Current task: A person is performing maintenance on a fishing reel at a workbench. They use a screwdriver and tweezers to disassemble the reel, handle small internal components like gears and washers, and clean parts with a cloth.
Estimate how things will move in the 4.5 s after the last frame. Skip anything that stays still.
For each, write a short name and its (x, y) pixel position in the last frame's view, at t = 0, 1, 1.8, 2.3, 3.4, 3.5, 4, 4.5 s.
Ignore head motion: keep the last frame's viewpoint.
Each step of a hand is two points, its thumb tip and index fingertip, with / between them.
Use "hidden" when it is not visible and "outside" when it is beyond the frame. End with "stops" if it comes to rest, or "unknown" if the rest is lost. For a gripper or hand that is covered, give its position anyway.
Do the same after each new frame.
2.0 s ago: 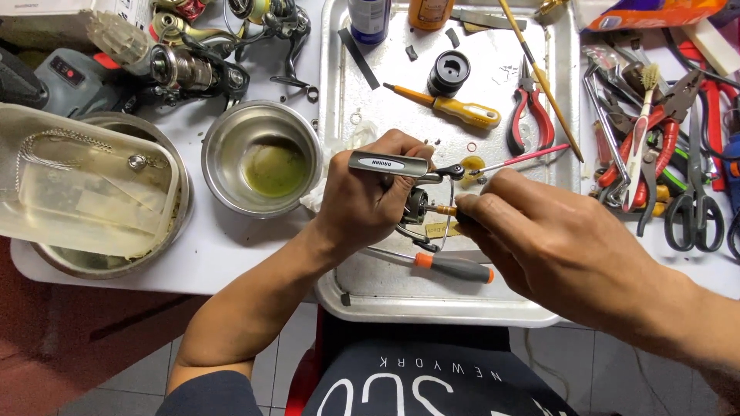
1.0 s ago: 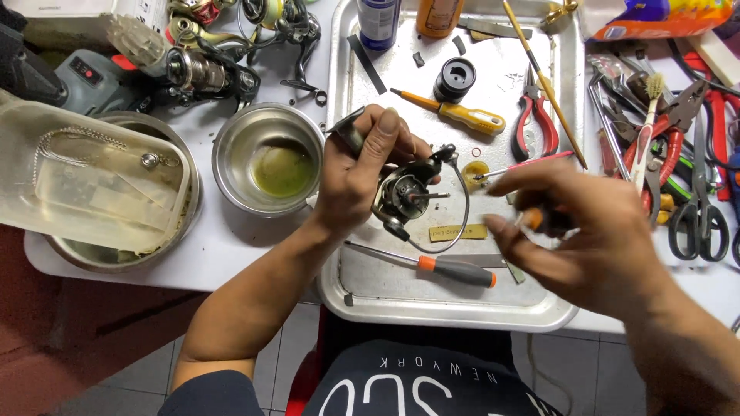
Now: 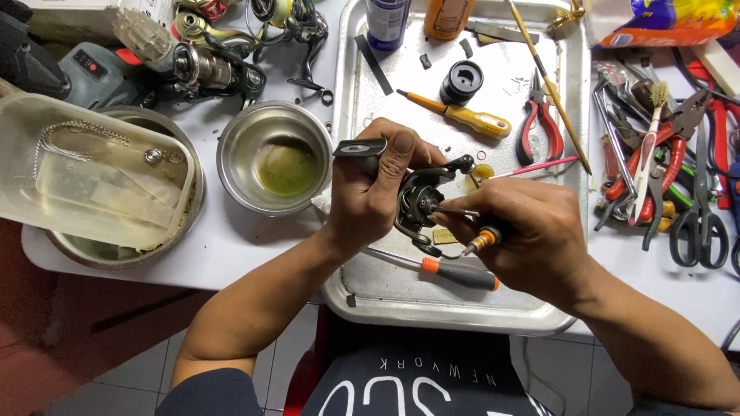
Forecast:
dark spinning fishing reel: (419, 200) (423, 192) (415, 190) (414, 181) (496, 114) (489, 114) (461, 96) (484, 110)
small orange and black screwdriver: (487, 238) (547, 250) (553, 194) (546, 209) (540, 112) (542, 112) (551, 178) (555, 153)
left hand: (408, 140)/(422, 156) (425, 144)/(452, 122) (391, 112)/(433, 72) (354, 103)/(380, 35) (442, 145)/(444, 146) (430, 134)/(430, 144) (405, 118)/(402, 126) (419, 130)/(420, 135)
right hand: (438, 219)/(450, 210) (500, 199)/(482, 197) (509, 205)/(505, 194) (503, 216)/(494, 196) (502, 149)/(503, 77) (501, 141)/(505, 64) (525, 188)/(506, 177) (542, 144)/(517, 151)

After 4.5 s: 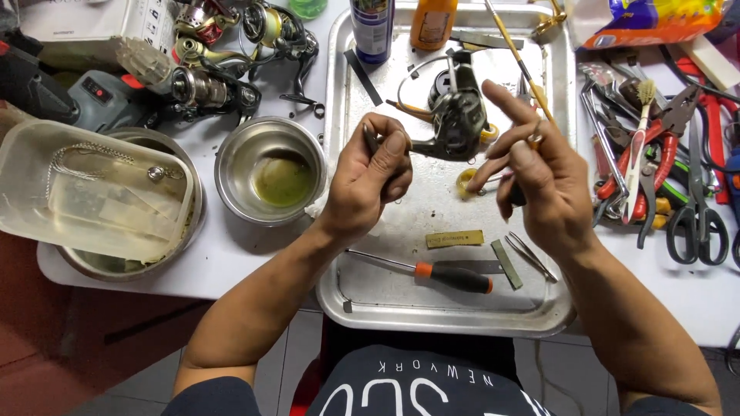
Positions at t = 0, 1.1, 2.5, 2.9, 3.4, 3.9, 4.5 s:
dark spinning fishing reel: (458, 118) (448, 112) (472, 140) (484, 157) (482, 170) (488, 201) (489, 207)
small orange and black screwdriver: (527, 156) (539, 149) (554, 208) (576, 195) (570, 193) (551, 240) (559, 251)
left hand: (397, 139)/(400, 144) (384, 126)/(391, 126) (407, 160)/(425, 145) (419, 183)/(434, 163) (422, 197)/(440, 192) (422, 210)/(445, 201) (423, 204)/(442, 200)
right hand: (513, 147)/(492, 155) (507, 145)/(508, 152) (506, 189)/(521, 177) (496, 176)/(519, 162) (508, 169)/(515, 162) (534, 227)/(520, 188) (513, 225)/(516, 199)

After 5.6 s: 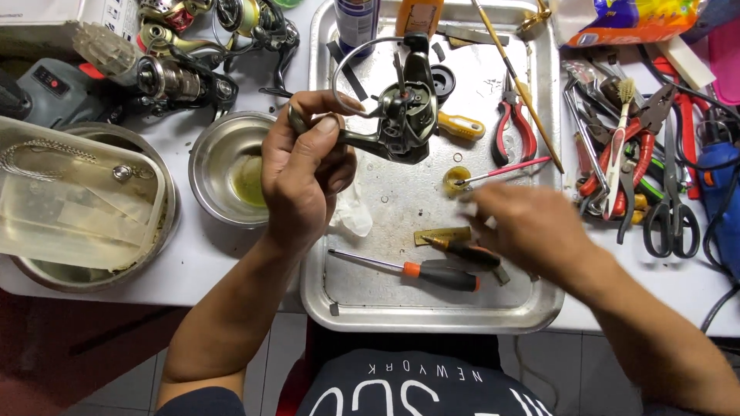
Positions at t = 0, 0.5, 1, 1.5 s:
dark spinning fishing reel: (404, 116) (402, 114) (410, 111) (435, 116)
small reddish washer: (458, 157) (462, 160) (467, 164) (473, 169)
left hand: (331, 124)/(348, 113) (335, 118)/(355, 102) (346, 117)/(370, 106) (391, 143)/(401, 155)
right hand: (457, 221)/(459, 206) (467, 163)/(469, 157) (466, 161)/(470, 154) (479, 178)/(481, 165)

